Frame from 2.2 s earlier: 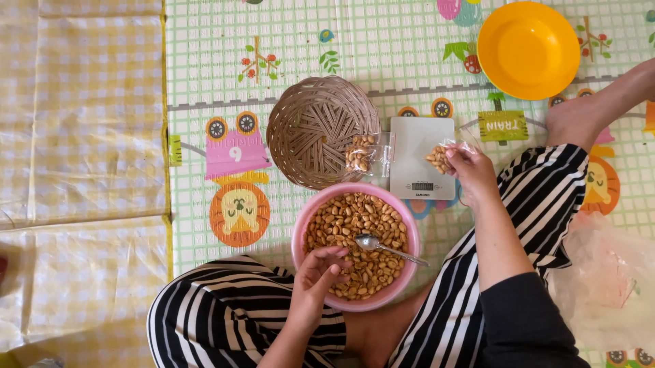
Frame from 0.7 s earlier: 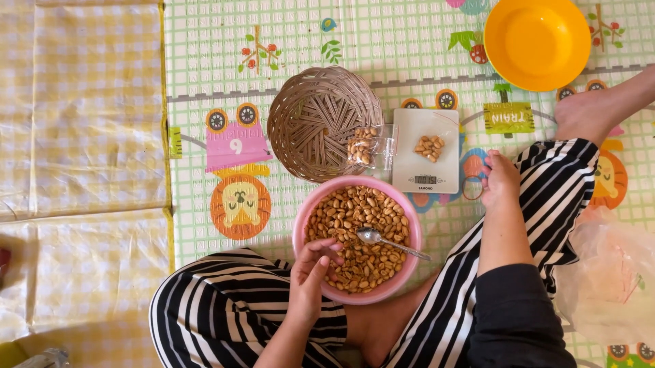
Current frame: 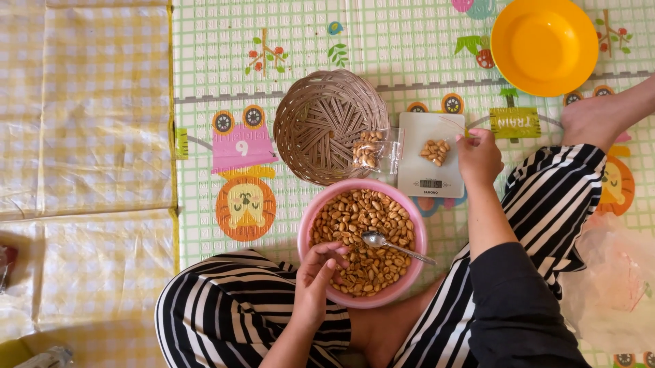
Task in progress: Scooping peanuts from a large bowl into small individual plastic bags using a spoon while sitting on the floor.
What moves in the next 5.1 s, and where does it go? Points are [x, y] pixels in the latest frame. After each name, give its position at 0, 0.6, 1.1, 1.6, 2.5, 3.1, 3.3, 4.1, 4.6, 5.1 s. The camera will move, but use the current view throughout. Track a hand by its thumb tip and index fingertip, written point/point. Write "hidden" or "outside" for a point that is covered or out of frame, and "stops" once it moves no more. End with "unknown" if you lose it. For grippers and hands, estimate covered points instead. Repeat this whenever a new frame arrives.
small clear plastic bag of peanuts: [438, 148] [438, 144] [352, 260] [351, 269] [357, 278] [363, 277] [359, 278] [332, 251] [317, 241] [311, 233]
metal spoon: [396, 247] [396, 247] [396, 247] [396, 247] [396, 247] [396, 247] [396, 247] [393, 249] [396, 233] [394, 231]
left hand: [334, 261]/[339, 244] [337, 259]/[340, 243] [379, 282]/[332, 230] [363, 279]/[349, 241] [377, 302]/[361, 255] [377, 299]/[365, 262] [378, 299]/[364, 260] [338, 268]/[340, 232] [308, 251]/[315, 221] [314, 247]/[306, 216]
right hand: [460, 137]/[471, 133] [453, 145]/[455, 140] [363, 264]/[366, 260] [363, 284]/[362, 277] [370, 287]/[370, 272] [362, 292]/[362, 279] [367, 284]/[361, 281] [408, 252]/[404, 256] [417, 251]/[430, 238] [407, 228]/[395, 225]

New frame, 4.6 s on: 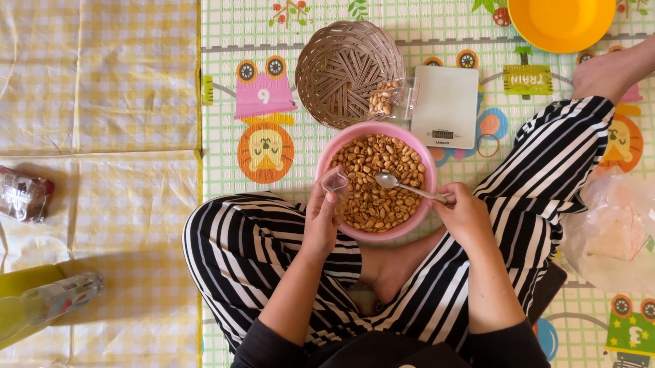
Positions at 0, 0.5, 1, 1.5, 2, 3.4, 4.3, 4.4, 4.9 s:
small clear plastic bag of peanuts: [336, 190] [331, 181] [322, 179] [323, 178] [322, 179] [357, 190] [321, 177] stops
metal spoon: [409, 189] [409, 180] [376, 182] [377, 179] [387, 178] [381, 205] [384, 189] stops
left hand: [329, 192]/[335, 169] [335, 188]/[327, 162] [326, 184]/[319, 162] [327, 184]/[320, 164] [327, 185]/[320, 165] [374, 201]/[352, 170] [328, 180]/[318, 161] stops
right hand: [429, 205]/[442, 195] [421, 177]/[410, 174] [387, 181]/[382, 180] [396, 173]/[389, 176] [406, 170]/[399, 171] [379, 207]/[375, 204] [405, 183]/[393, 186] stops

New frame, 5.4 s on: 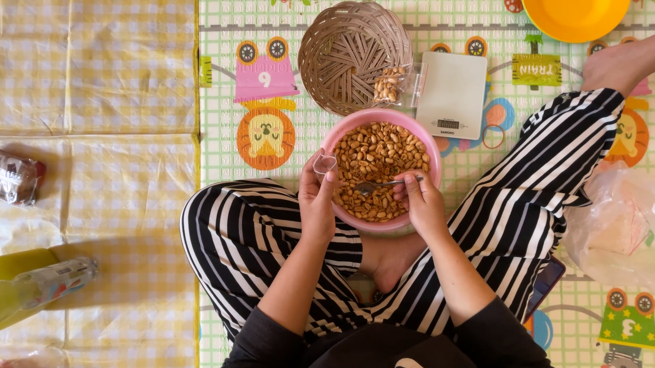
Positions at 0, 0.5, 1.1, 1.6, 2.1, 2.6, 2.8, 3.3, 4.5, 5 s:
small clear plastic bag of peanuts: [324, 169] [324, 169] [324, 168] [325, 168] [325, 169] [351, 186] [359, 193] [353, 204] [365, 210] [383, 188]
metal spoon: [388, 184] [390, 184] [383, 187] [388, 188] [391, 186] [437, 175] [428, 176] [433, 187] hidden hidden
left hand: [332, 171]/[321, 150] [331, 170]/[321, 151] [332, 170]/[322, 151] [332, 170]/[322, 151] [332, 173]/[324, 151] [340, 192]/[358, 160] [347, 201]/[368, 172] [319, 201]/[364, 176] [342, 201]/[386, 184] [383, 207]/[380, 184]
right hand: [409, 173]/[397, 180] [414, 174]/[400, 180] [399, 184]/[391, 184] [404, 176]/[394, 182] [416, 171]/[403, 179] [483, 165]/[460, 169] [478, 167]/[452, 170] [492, 199]/[462, 192] [379, 214]/[377, 205] [394, 191]/[392, 185]

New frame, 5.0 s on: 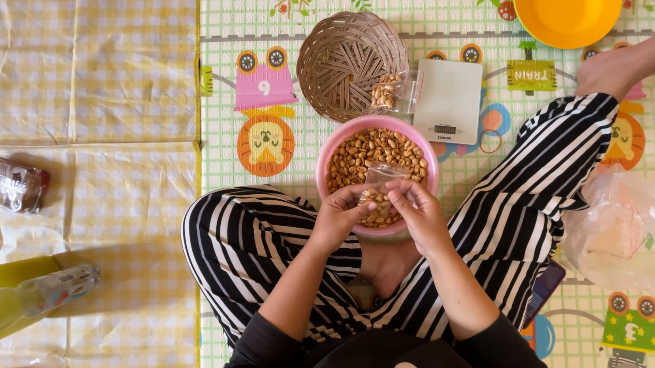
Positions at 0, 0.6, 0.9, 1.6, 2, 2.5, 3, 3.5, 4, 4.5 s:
small clear plastic bag of peanuts: [378, 190] [383, 197] [385, 200] [464, 114] [447, 108] stops
left hand: [378, 208]/[374, 186] [381, 216]/[375, 197] [383, 217]/[377, 203] [372, 211]/[370, 189] [370, 206]/[368, 185] [370, 205]/[367, 185] [366, 195]/[365, 209] [360, 195]/[362, 214] [367, 196]/[366, 178] [365, 195]/[364, 176]
right hand: [388, 192]/[386, 186] [385, 192]/[382, 187] [381, 198]/[380, 192] [475, 103]/[477, 100] [456, 99]/[459, 97] [491, 98]/[497, 98] [501, 132]/[500, 120] [497, 133]/[497, 120] [496, 134]/[496, 121] [471, 91]/[476, 94]

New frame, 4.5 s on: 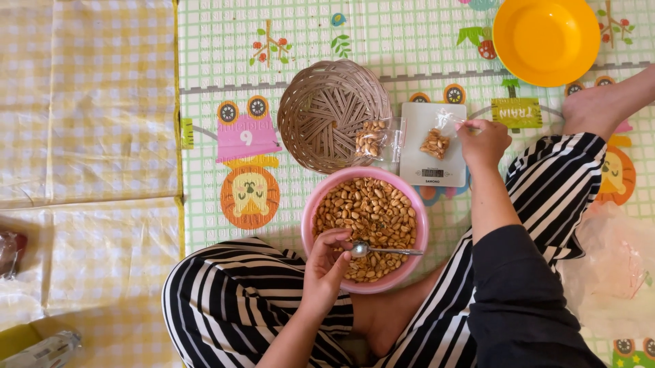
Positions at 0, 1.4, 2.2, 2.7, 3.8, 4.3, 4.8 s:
small clear plastic bag of peanuts: [438, 138] [316, 235] [310, 226] [308, 225] [325, 234] [342, 245] [325, 250]
metal spoon: [386, 250] [377, 247] [401, 234] [390, 255] [404, 236] [393, 256] [406, 241]
left hand: [351, 255]/[349, 234] [324, 260]/[306, 214] [318, 245]/[304, 214] [316, 241]/[301, 212] [336, 253]/[322, 223] [354, 266]/[340, 232] [285, 252]/[328, 218]
right hand: [458, 126]/[464, 129] [392, 236]/[397, 227] [421, 224]/[423, 224] [402, 237]/[399, 232] [435, 217]/[436, 206] [432, 234]/[440, 220] [437, 222]/[441, 212]

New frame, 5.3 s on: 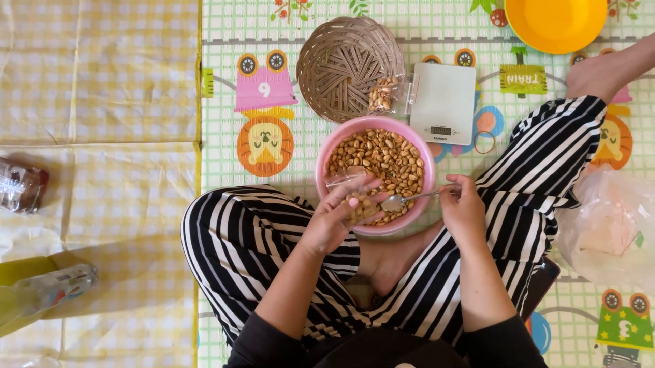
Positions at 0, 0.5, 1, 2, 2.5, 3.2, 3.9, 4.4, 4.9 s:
small clear plastic bag of peanuts: [355, 197] [379, 209] [383, 209] [449, 113] stops
metal spoon: [420, 195] [419, 176] stops
left hand: [357, 200]/[368, 175] [375, 215]/[382, 183] [387, 218]/[389, 205] [380, 213]/[378, 184] [364, 202]/[360, 179] stops
right hand: [441, 192]/[448, 180] [384, 215]/[387, 191] [391, 211]/[389, 204] [460, 108]/[462, 106] [504, 121]/[499, 116] [500, 135]/[492, 129] [469, 108]/[474, 102] [438, 103]/[471, 95] [446, 107]/[457, 102]

